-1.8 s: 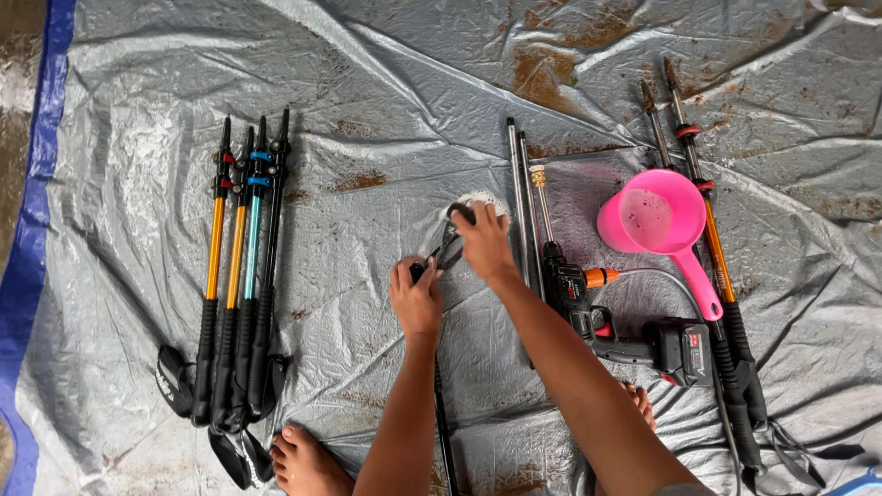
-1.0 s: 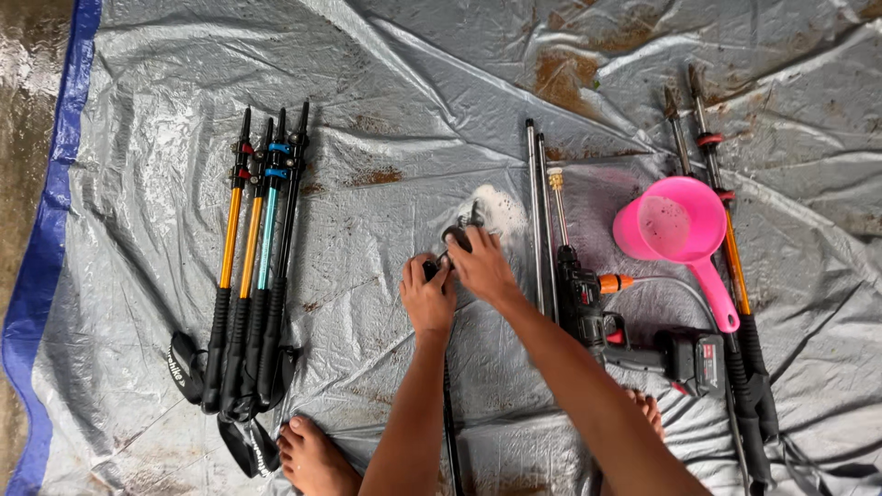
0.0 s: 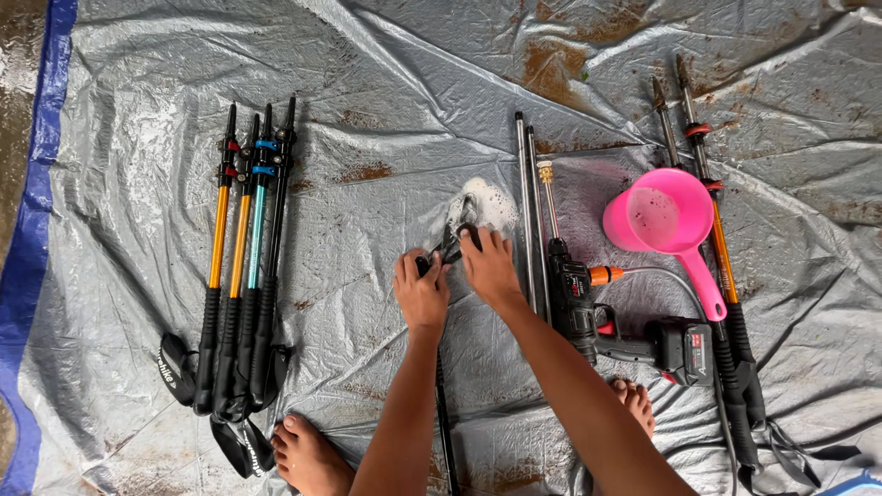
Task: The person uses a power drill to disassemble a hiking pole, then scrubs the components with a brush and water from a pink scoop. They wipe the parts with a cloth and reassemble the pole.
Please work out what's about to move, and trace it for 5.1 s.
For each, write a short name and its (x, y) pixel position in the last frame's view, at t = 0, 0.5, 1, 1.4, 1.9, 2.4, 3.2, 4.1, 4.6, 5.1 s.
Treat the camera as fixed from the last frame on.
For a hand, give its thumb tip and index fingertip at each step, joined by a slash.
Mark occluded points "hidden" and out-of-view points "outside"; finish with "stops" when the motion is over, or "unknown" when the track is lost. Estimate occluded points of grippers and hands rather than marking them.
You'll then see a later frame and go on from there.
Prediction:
dark scrub brush: (471, 237) (473, 240) (483, 218) (481, 221) (462, 213) (466, 206) (450, 222) (467, 198) (489, 209) (458, 222)
left hand: (448, 261)/(441, 260) (446, 262)/(439, 255) (447, 261)/(440, 256) (445, 260)/(439, 255) (438, 262)/(442, 265) (437, 272)/(440, 255) (435, 270)/(441, 253) (432, 271)/(441, 254) stops
right hand: (463, 249)/(464, 234) (466, 253)/(467, 236) (472, 227)/(476, 211) (475, 218)/(481, 214) (455, 224)/(451, 209) (455, 219)/(453, 200) (444, 232)/(436, 219) (457, 203)/(457, 189) (474, 219)/(477, 203) (458, 239)/(450, 232)

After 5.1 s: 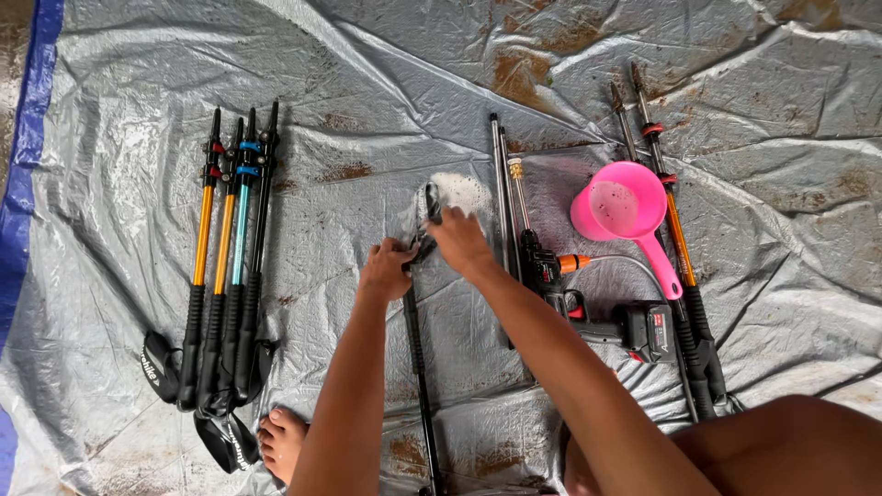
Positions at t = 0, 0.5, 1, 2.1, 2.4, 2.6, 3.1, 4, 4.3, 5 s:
black hiking pole handle section with strap: (419, 364) (418, 363) (417, 357) (469, 305) (469, 311) (465, 312) (465, 322) (453, 346) (454, 335) (458, 334)
dark scrub brush: (437, 219) (445, 224) (447, 224) (603, 199) (599, 203) (600, 197) (597, 195) (601, 187) (629, 172) (462, 177)
left hand: (409, 271)/(420, 249) (411, 279)/(399, 249) (404, 264)/(391, 267) (499, 224)/(497, 187) (497, 223)/(494, 188) (489, 223)/(486, 196) (490, 234)/(484, 212) (472, 252)/(465, 238) (473, 229)/(470, 215) (481, 232)/(485, 219)
right hand: (437, 235)/(430, 229) (423, 251)/(414, 234) (438, 248)/(431, 224) (603, 212)/(615, 197) (591, 214)/(594, 200) (595, 211)/(600, 194) (589, 209)/(604, 196) (595, 195)/(614, 195) (616, 190)/(629, 182) (464, 202)/(462, 138)

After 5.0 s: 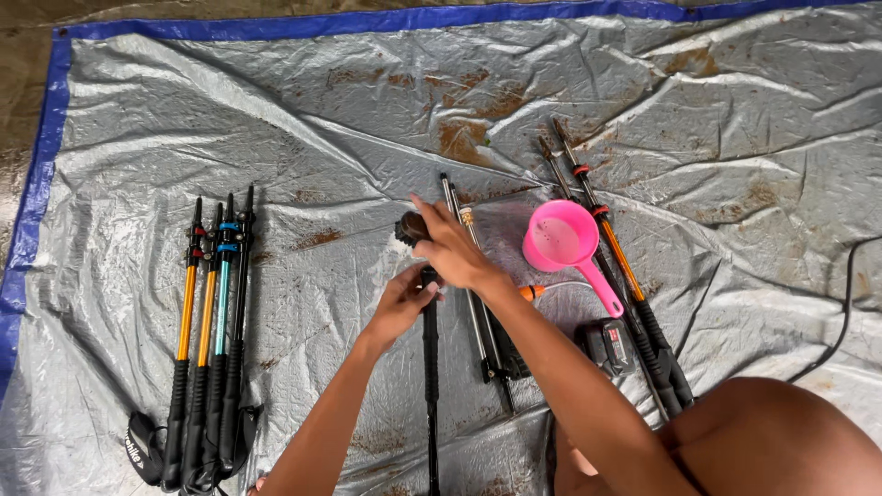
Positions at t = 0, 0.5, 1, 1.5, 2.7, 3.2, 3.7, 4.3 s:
black hiking pole handle section with strap: (431, 372) (430, 374) (424, 370) (422, 369) (434, 354) (427, 352) (430, 349) (440, 347)
dark scrub brush: (415, 230) (401, 273) (417, 249) (416, 251) (420, 237) (425, 242) (408, 243) (428, 236)
left hand: (439, 276)/(443, 264) (425, 278)/(439, 287) (418, 264)/(432, 279) (413, 266)/(424, 278) (433, 270)/(431, 242) (425, 272)/(432, 250) (419, 266)/(425, 253) (434, 266)/(422, 235)
right hand: (418, 251)/(411, 199) (399, 281)/(379, 262) (402, 264)/(392, 240) (398, 265)/(398, 247) (404, 249)/(400, 235) (417, 233)/(404, 232) (390, 250)/(389, 233) (415, 235)/(416, 224)

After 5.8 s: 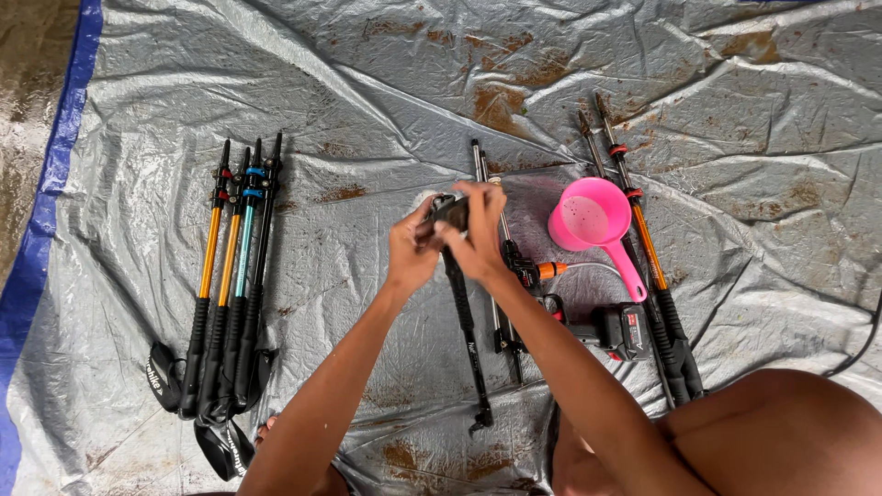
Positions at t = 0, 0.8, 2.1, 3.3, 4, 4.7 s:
dark scrub brush: (452, 215) (467, 211) (467, 205) (470, 199) (469, 197) (464, 203)
right hand: (438, 227)/(452, 188) (445, 223)/(464, 165) (449, 223)/(479, 155) (443, 190)/(459, 176) (454, 173)/(447, 178) (453, 185)/(450, 179)

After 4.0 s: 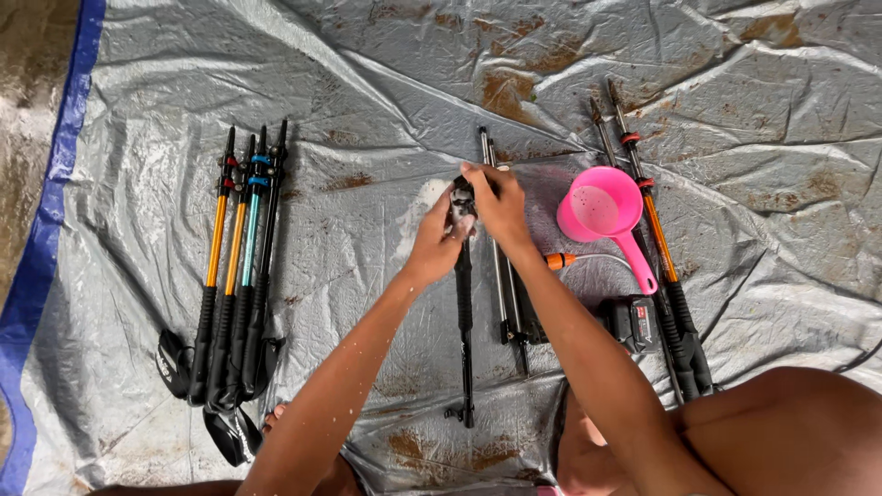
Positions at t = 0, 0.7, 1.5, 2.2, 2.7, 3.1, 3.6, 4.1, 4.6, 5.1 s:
black hiking pole handle section with strap: (464, 299) (456, 301) (461, 298) (466, 293) stops
dark scrub brush: (482, 186) (477, 192) (448, 217) (448, 211) (487, 197) (463, 203) (471, 204) (481, 190) (457, 202) (478, 178)
left hand: (466, 212)/(458, 182) (452, 206)/(457, 185) (468, 233)/(460, 191) (466, 225)/(455, 184) (455, 219)/(448, 183) (449, 219)/(443, 179) (450, 215)/(448, 176) (456, 218)/(452, 182) (455, 227)/(463, 195) (453, 224)/(452, 186)
right hand: (468, 162)/(460, 167) (466, 174)/(463, 167) (415, 233)/(435, 180) (421, 231)/(442, 167) (471, 195)/(494, 152) (448, 204)/(468, 158) (445, 207)/(472, 153) (460, 192)/(477, 147) (440, 205)/(448, 156) (469, 171)/(477, 130)

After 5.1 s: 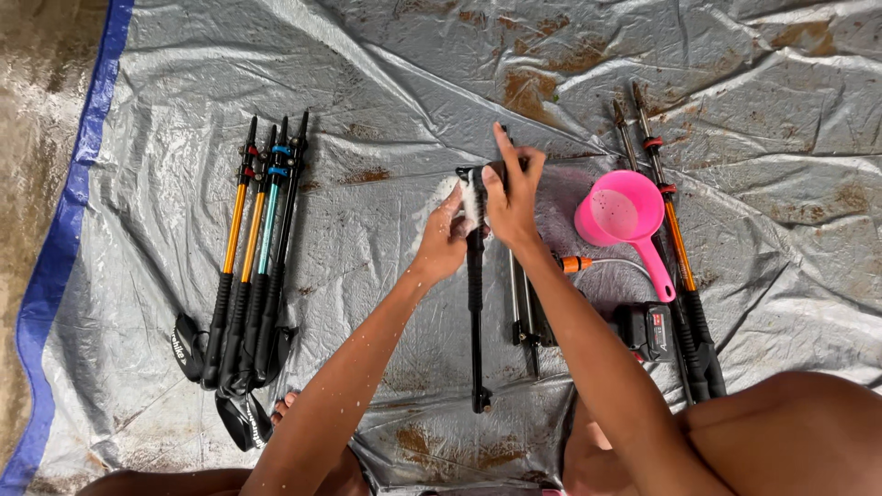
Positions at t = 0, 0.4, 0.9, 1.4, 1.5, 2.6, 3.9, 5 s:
black hiking pole handle section with strap: (475, 287) (467, 288) (458, 290) (461, 288) (461, 290) (466, 291) (456, 235) (417, 247)
dark scrub brush: (496, 176) (492, 177) (472, 190) (504, 177) (492, 183) (461, 190) (569, 165) (632, 188)
left hand: (467, 222)/(468, 183) (473, 218)/(467, 183) (468, 219)/(473, 188) (473, 219)/(474, 190) (466, 220)/(472, 196) (480, 230)/(479, 196) (509, 199)/(497, 173) (469, 243)/(476, 216)
right hand: (487, 169)/(497, 128) (483, 168)/(493, 132) (445, 197)/(452, 151) (486, 172)/(493, 141) (473, 181)/(477, 148) (432, 207)/(442, 171) (522, 145)/(543, 153) (621, 179)/(634, 196)

